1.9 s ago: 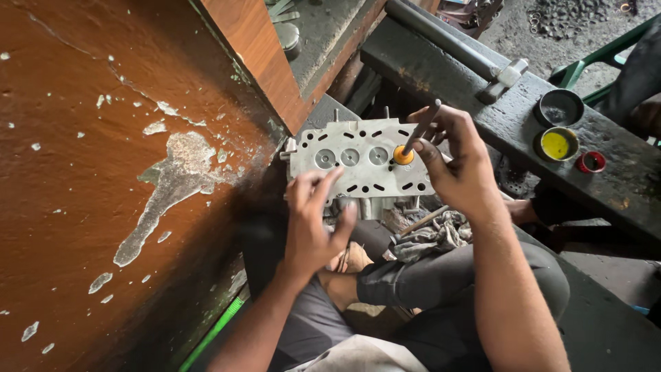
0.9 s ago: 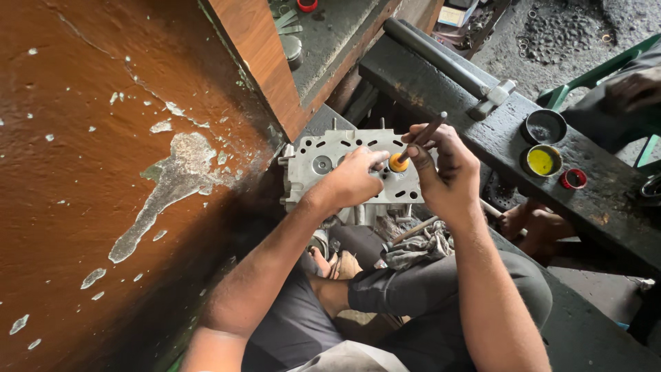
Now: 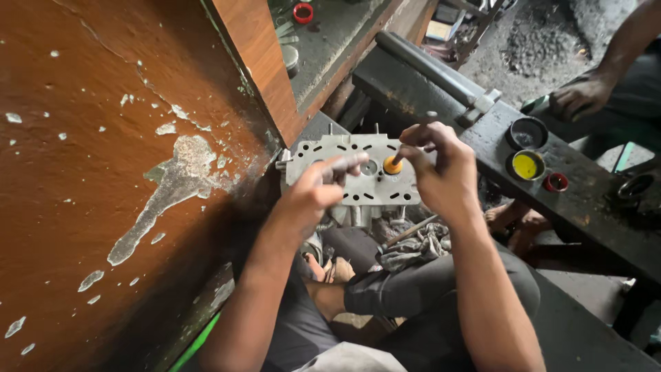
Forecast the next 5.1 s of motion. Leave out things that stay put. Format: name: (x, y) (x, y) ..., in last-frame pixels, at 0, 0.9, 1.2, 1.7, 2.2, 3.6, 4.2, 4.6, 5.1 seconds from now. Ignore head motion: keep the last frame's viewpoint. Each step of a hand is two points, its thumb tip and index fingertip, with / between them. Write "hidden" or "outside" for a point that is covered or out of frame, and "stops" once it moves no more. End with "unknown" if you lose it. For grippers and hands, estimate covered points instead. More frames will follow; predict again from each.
valve lapping stick with orange suction cup: (407, 148) (402, 153) (398, 153) (407, 151) (416, 147) (409, 148) (391, 162) (392, 164) (395, 158)
left hand: (337, 199)/(368, 166) (401, 260)/(405, 250) (408, 262)/(404, 254) (392, 223)/(371, 165) (387, 223)/(374, 165) (286, 162)/(302, 148) (416, 103)/(429, 59) (440, 141)/(433, 71) (423, 211)/(401, 153)
right hand: (400, 151)/(407, 143) (392, 141)/(412, 129) (416, 71)/(413, 122) (412, 135)/(409, 122) (424, 127)/(420, 116) (401, 144)/(419, 126) (482, 49)/(442, 52) (470, 77)/(431, 67) (493, 53)/(460, 50)

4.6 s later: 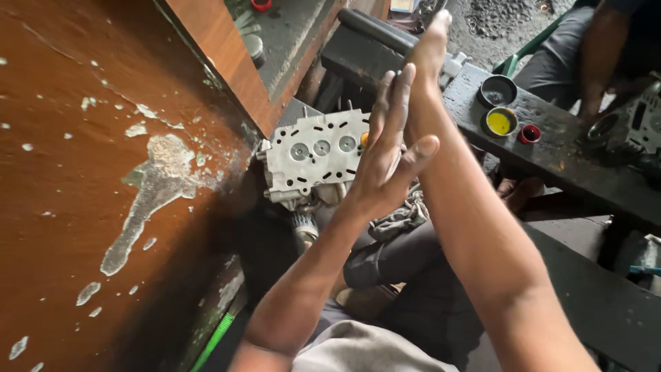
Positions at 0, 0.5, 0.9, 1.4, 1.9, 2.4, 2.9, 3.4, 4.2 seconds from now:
valve lapping stick with orange suction cup: (369, 135) (371, 129) (382, 109) (381, 108) hidden hidden hidden (390, 102) (363, 99)
left hand: (404, 98)/(392, 32) (401, 173)/(374, 121) (393, 228)/(400, 207) (401, 224)/(395, 214) (382, 60)/(387, 23) (397, 93)/(390, 44) (389, 132)/(372, 80) (229, 210)/(241, 203) (228, 218)/(238, 213)
right hand: (434, 38)/(396, 35) (452, 10)/(422, 13) (405, 24)/(400, 72) (407, 18)/(401, 70) (417, 44)/(388, 41) (437, 39)/(403, 42) (457, 27)/(431, 20) (391, 76)/(389, 77) (367, 47)/(361, 55)

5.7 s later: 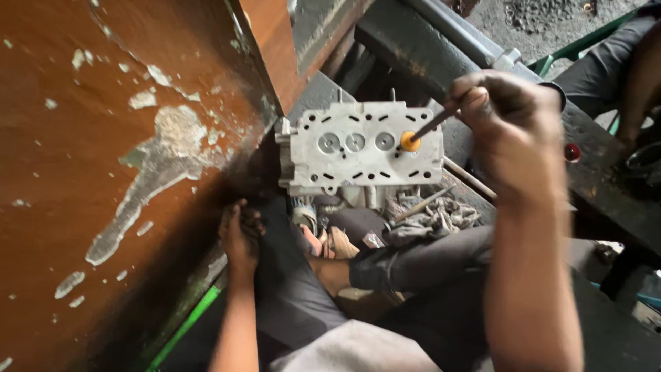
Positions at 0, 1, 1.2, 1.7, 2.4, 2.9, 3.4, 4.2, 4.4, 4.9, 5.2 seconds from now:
valve lapping stick with orange suction cup: (442, 117) (437, 122) (437, 126) (451, 114) (449, 124) (598, 95) (592, 142) (543, 189) (477, 199) (440, 243) (441, 244)
steel engine valve: hidden hidden hidden hidden hidden (496, 119) (518, 158) (456, 259) (418, 302) (373, 280) (372, 281)
dirty grey rag: (434, 218) (434, 218) (434, 218) (434, 218) (434, 218) (434, 218) (434, 218) (370, 344) outside (358, 327) (373, 315)
left hand: (234, 208)/(242, 204) (235, 211)/(243, 206) (235, 213)/(244, 208) (236, 209)/(243, 203) (237, 210)/(245, 205) (245, 218)/(255, 217) (379, 271)/(376, 250) (355, 314)/(360, 305) (327, 328)/(339, 318) (363, 290)/(370, 290) (376, 291)/(369, 277)
right hand: (484, 96)/(479, 93) (482, 109)/(490, 91) (484, 126)/(501, 106) (483, 73)/(472, 78) (460, 98)/(453, 93) (606, 114)/(577, 103) (604, 133)/(570, 140) (536, 189)/(510, 203) (457, 211)/(456, 230) (422, 234)/(411, 247) (424, 236)/(416, 250)

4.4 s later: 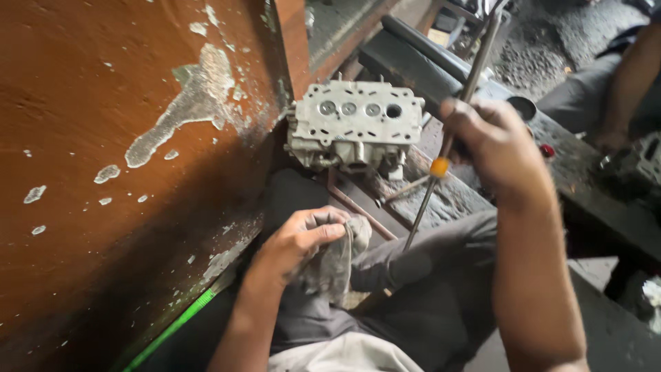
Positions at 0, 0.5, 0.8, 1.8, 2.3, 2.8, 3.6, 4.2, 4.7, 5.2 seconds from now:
valve lapping stick with orange suction cup: (468, 90) (445, 173) (447, 176) (463, 161) (420, 176) (421, 171) (423, 162) stops
steel engine valve: (422, 207) (381, 217) (379, 223) (401, 218) (361, 205) (356, 207) (340, 200) (296, 173) (207, 153) (221, 160)
dirty grey rag: (335, 258) (362, 241) (375, 241) (384, 239) (359, 234) (354, 233) (346, 236) (342, 228) (304, 211) (343, 201)
left hand: (339, 232)/(350, 232) (372, 219)/(378, 224) (384, 227)/(377, 220) (386, 235)/(380, 231) (351, 224)/(346, 225) (347, 223)/(344, 226) (330, 224)/(333, 228) (297, 198)/(313, 202) (238, 181)/(253, 166) (244, 184)/(257, 187)
right hand: (453, 107)/(454, 133) (426, 176)/(416, 191) (428, 183)/(420, 198) (443, 172)/(437, 191) (409, 177)/(405, 197) (405, 183)/(412, 188) (394, 198)/(395, 176) (383, 213)/(361, 212) (379, 254)/(372, 253) (440, 200)/(435, 207)

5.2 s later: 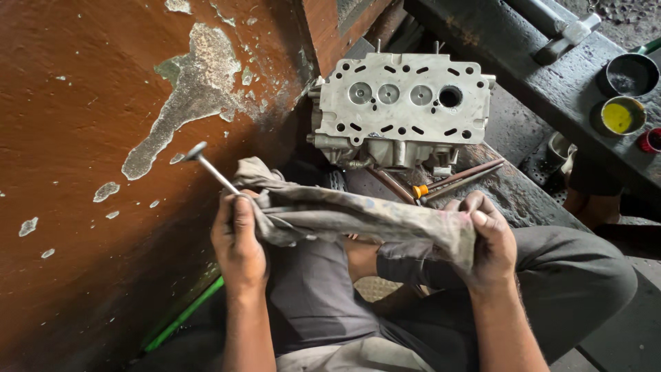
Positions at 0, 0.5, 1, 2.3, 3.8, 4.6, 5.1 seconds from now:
steel engine valve: (215, 173) (270, 210) (294, 226) (278, 258) hidden hidden (370, 215)
dirty grey rag: (356, 215) (369, 234) (398, 257) (391, 240) (355, 244) (367, 245) (401, 286)
left hand: (242, 199)/(258, 200) (301, 229)/(310, 223) (321, 250)/(328, 250) (306, 239)/(320, 229) (323, 198)/(331, 209) (333, 194)/(339, 212) (390, 230)/(399, 229)
right hand: (477, 217)/(469, 223) (384, 232)/(374, 217) (415, 250)/(395, 237) (452, 239)/(433, 227) (390, 271)/(388, 271) (398, 271)/(388, 273) (408, 249)/(409, 255)

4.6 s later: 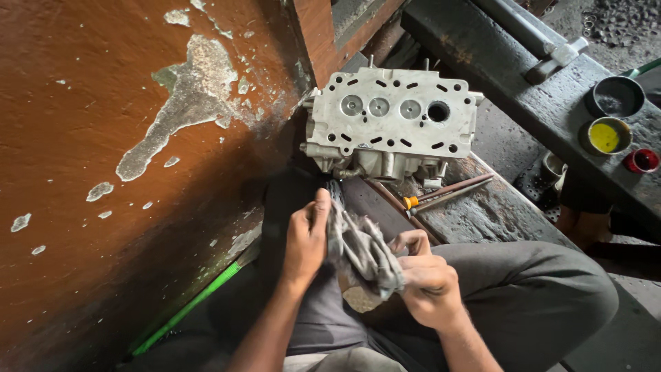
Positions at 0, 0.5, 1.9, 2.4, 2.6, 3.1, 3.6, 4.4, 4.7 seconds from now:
steel engine valve: hidden (367, 221) (376, 224) (384, 242) (387, 250) (393, 257) (399, 263) (394, 261) (387, 250)
dirty grey rag: (364, 251) (396, 293) (399, 275) (398, 283) (401, 283) (401, 295) (400, 314) (394, 310) (392, 309)
left hand: (332, 199)/(337, 217) (385, 236)/(395, 236) (397, 238)/(382, 232) (388, 251)/(389, 243) (409, 264)/(381, 250) (376, 255)/(403, 245) (416, 275)/(386, 253) (403, 267)/(395, 258) (412, 265)/(387, 248)
right hand: (393, 278)/(383, 280) (405, 257)/(406, 263) (399, 268)/(408, 237) (396, 268)/(405, 254) (394, 272)/(406, 253) (391, 281)/(376, 246) (388, 283)/(372, 261) (384, 283)/(363, 264) (384, 291)/(360, 260)

